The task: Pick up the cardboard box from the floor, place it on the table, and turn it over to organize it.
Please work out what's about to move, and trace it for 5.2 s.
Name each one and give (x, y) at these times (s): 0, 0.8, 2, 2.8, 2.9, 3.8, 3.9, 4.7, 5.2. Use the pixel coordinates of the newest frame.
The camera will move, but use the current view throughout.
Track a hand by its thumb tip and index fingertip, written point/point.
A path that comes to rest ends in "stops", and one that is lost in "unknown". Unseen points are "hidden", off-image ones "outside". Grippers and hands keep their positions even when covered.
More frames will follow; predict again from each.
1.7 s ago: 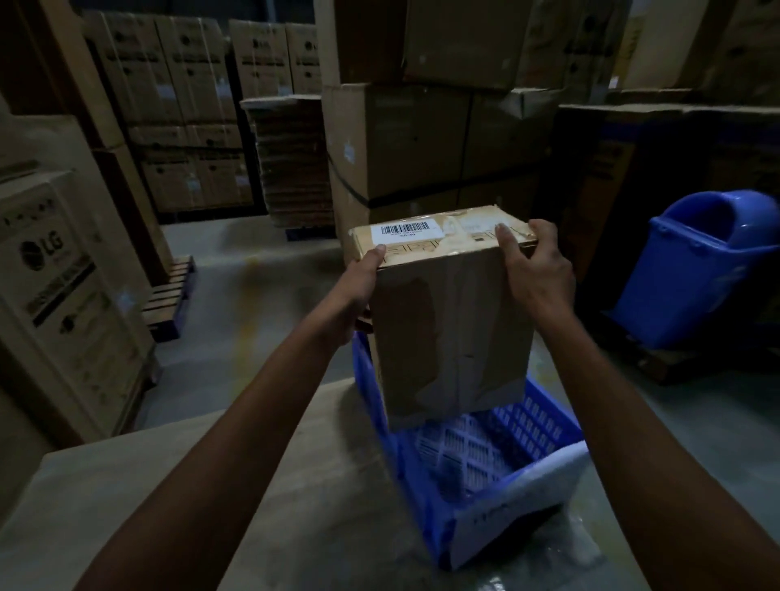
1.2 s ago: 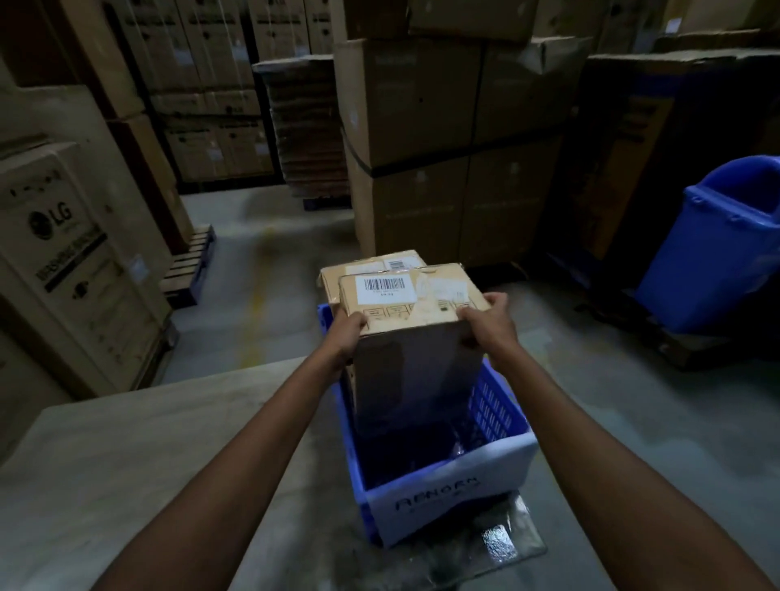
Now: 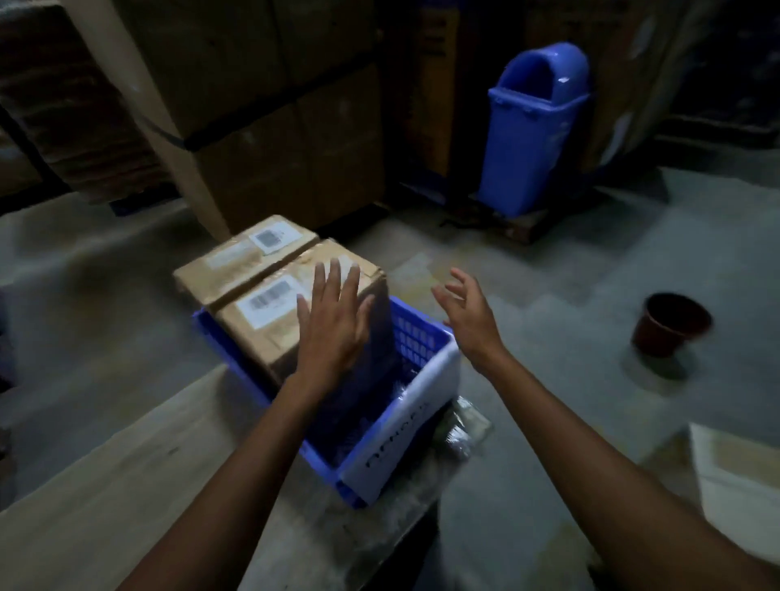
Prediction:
PICO cardboard box with torn white top: (719, 500) (719, 500) (586, 580) outside outside outside outside (136, 579) (145, 578)
left hand: (367, 292)/(354, 262) (713, 437)/(696, 446) (525, 559)/(520, 542) outside outside outside outside outside outside
right hand: (433, 286)/(448, 271) outside outside outside outside outside outside/(143, 585) outside outside/(20, 568)

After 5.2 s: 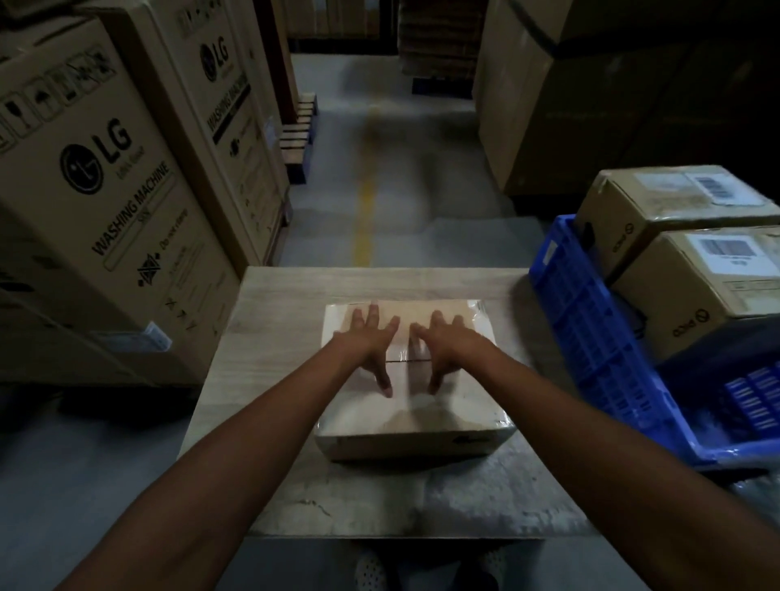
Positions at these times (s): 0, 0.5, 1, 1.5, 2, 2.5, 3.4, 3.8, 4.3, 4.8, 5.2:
PICO cardboard box with torn white top: (412, 378) (414, 377) (414, 377) (411, 377) (410, 378) (410, 377) (404, 334) stops
left hand: (387, 392)/(394, 312) (415, 398)/(418, 320) (414, 409)/(419, 335) (393, 420)/(400, 343) (376, 393)/(385, 314) (367, 297)/(326, 310) (352, 312)/(327, 278) (375, 327)/(369, 284) (366, 327)/(369, 273) (400, 331)/(402, 278) (439, 325)/(431, 275)
right hand: (430, 391)/(412, 319) (453, 389)/(442, 322) (462, 411)/(440, 346) (438, 408)/(422, 343) (415, 392)/(406, 323) (448, 314)/(483, 305) (458, 312)/(478, 289) (386, 334)/(393, 320) (403, 338)/(383, 289) (425, 334)/(414, 296) (458, 325)/(453, 293)

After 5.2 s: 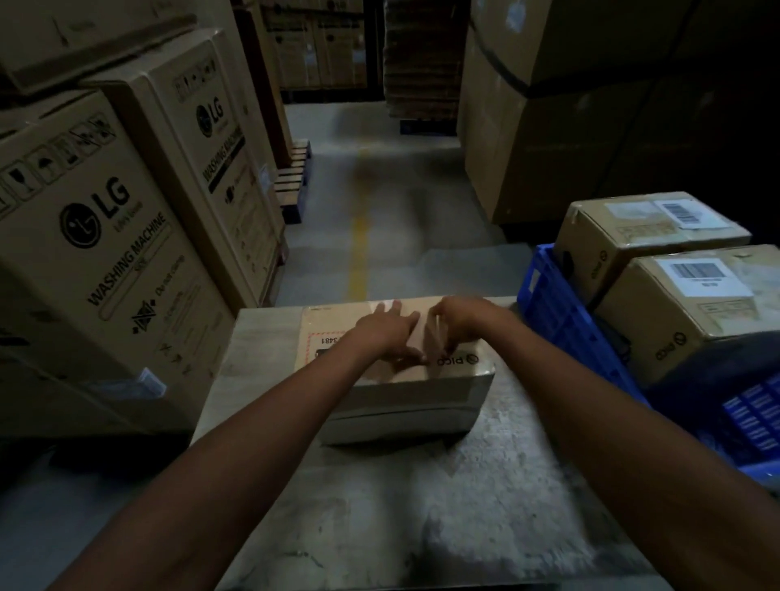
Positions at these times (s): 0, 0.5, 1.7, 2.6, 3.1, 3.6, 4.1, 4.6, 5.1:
PICO cardboard box with torn white top: (396, 369) (396, 369) (390, 357) (389, 398) stops
left hand: (424, 360)/(415, 310) (390, 369)/(398, 309) (309, 301)/(305, 306) (342, 412)/(342, 365) (351, 419)/(353, 357) (368, 402)/(366, 327) (404, 397)/(397, 329) (418, 429)/(420, 355) (415, 443)/(422, 371)
right hand: (443, 358)/(437, 327) (441, 363)/(421, 327) (460, 301)/(481, 281) (412, 395)/(425, 363) (388, 415)/(374, 370) (395, 396)/(381, 334) (427, 387)/(414, 337) (437, 424)/(425, 363) (435, 431)/(429, 389)

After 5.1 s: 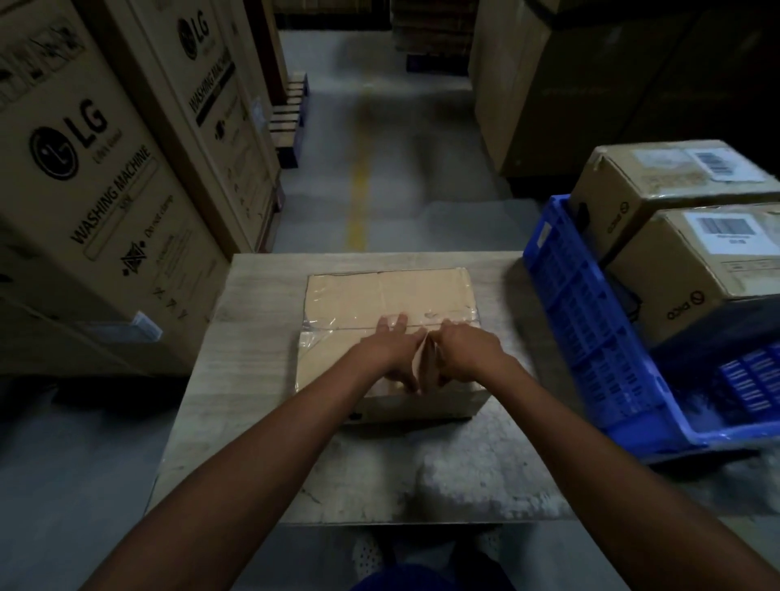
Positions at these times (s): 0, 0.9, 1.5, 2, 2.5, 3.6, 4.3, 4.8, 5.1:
PICO cardboard box with torn white top: (392, 346) (391, 346) (383, 313) (372, 325) (377, 322) (381, 320) (380, 320) (383, 321) (381, 315)
left hand: (415, 393)/(424, 323) (341, 304)/(326, 298) (289, 281)/(287, 303) (305, 303)/(292, 267) (327, 314)/(339, 274) (386, 310)/(389, 256) (412, 306)/(429, 274) (362, 274)/(343, 233) (325, 248)/(298, 244)
right hand: (436, 382)/(431, 341) (426, 304)/(464, 284) (449, 331)/(476, 310) (432, 318)/(452, 279) (365, 326)/(354, 303) (419, 307)/(402, 268) (435, 317)/(432, 297) (422, 289)/(429, 265) (433, 263)/(458, 249)

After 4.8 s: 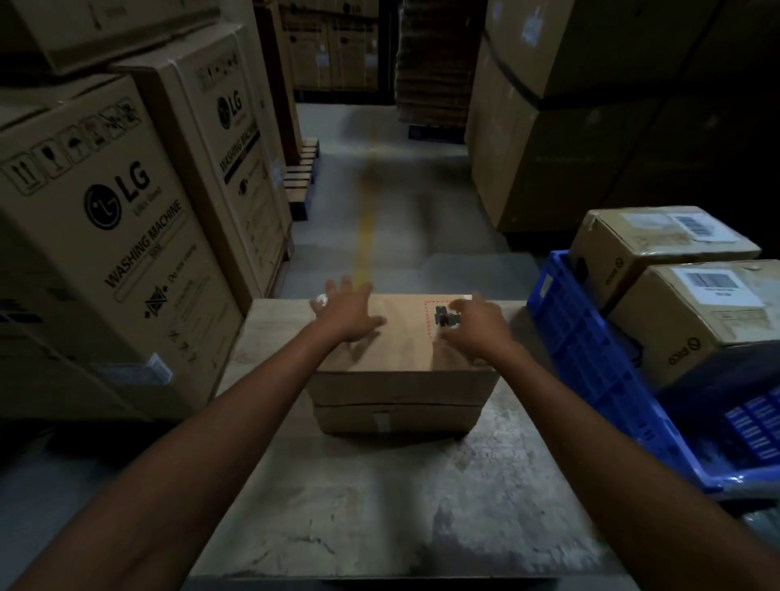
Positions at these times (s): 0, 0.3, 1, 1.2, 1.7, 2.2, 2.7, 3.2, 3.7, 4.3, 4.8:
PICO cardboard box with torn white top: (402, 363) (400, 358) (392, 373) (396, 373) (397, 374) (410, 364) (393, 353) (380, 353) (378, 352) (382, 353) (384, 352)
left hand: (383, 318)/(365, 281) (350, 294)/(322, 290) (345, 376)/(334, 341) (358, 393)/(361, 346) (405, 385)/(397, 352) (362, 346)/(338, 339) (349, 293)/(365, 304) (365, 324)/(336, 278) (363, 352)/(352, 292) (384, 324)/(374, 253) (391, 328)/(384, 261)
right hand: (439, 333)/(444, 311) (450, 309)/(471, 297) (427, 375)/(446, 359) (401, 396)/(394, 353) (434, 394)/(429, 358) (459, 344)/(469, 332) (420, 313)/(435, 292) (415, 338)/(417, 295) (406, 350)/(400, 312) (400, 329)/(396, 271) (401, 330)/(390, 284)

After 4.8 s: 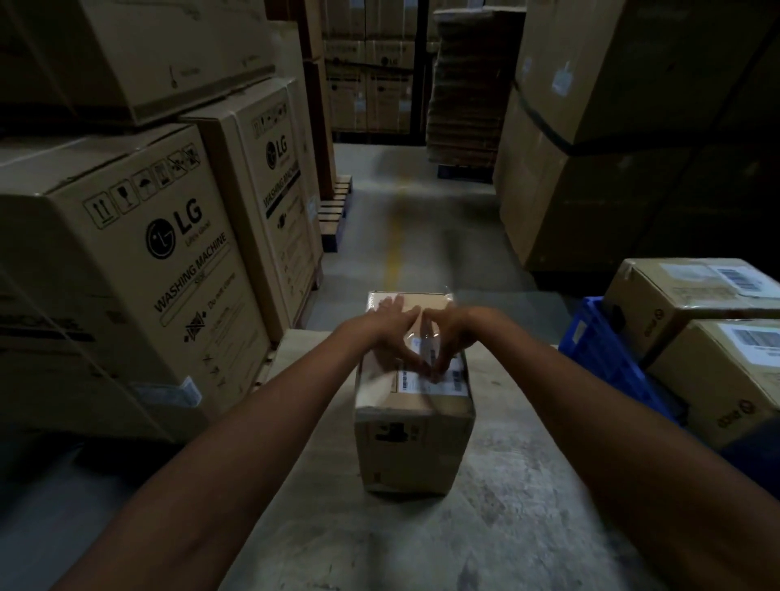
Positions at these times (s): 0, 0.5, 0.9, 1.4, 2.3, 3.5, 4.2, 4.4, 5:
PICO cardboard box with torn white top: (414, 394) (408, 395) (407, 374) (418, 450) (420, 412) (422, 418) (419, 415) (427, 415) (516, 419)
left hand: (422, 370)/(417, 302) (390, 315)/(355, 299) (339, 326)/(386, 338) (364, 430)/(400, 440) (349, 330)/(395, 341) (424, 402)/(407, 339) (419, 357)/(406, 314) (401, 331)/(395, 323) (484, 396)/(465, 372)
right hand: (432, 373)/(422, 325) (430, 380)/(454, 324) (477, 344)/(452, 355) (463, 436)/(448, 458) (482, 343)/(446, 357) (431, 412)/(436, 348) (406, 392)/(423, 340) (412, 363)/(434, 336) (559, 371)/(569, 371)

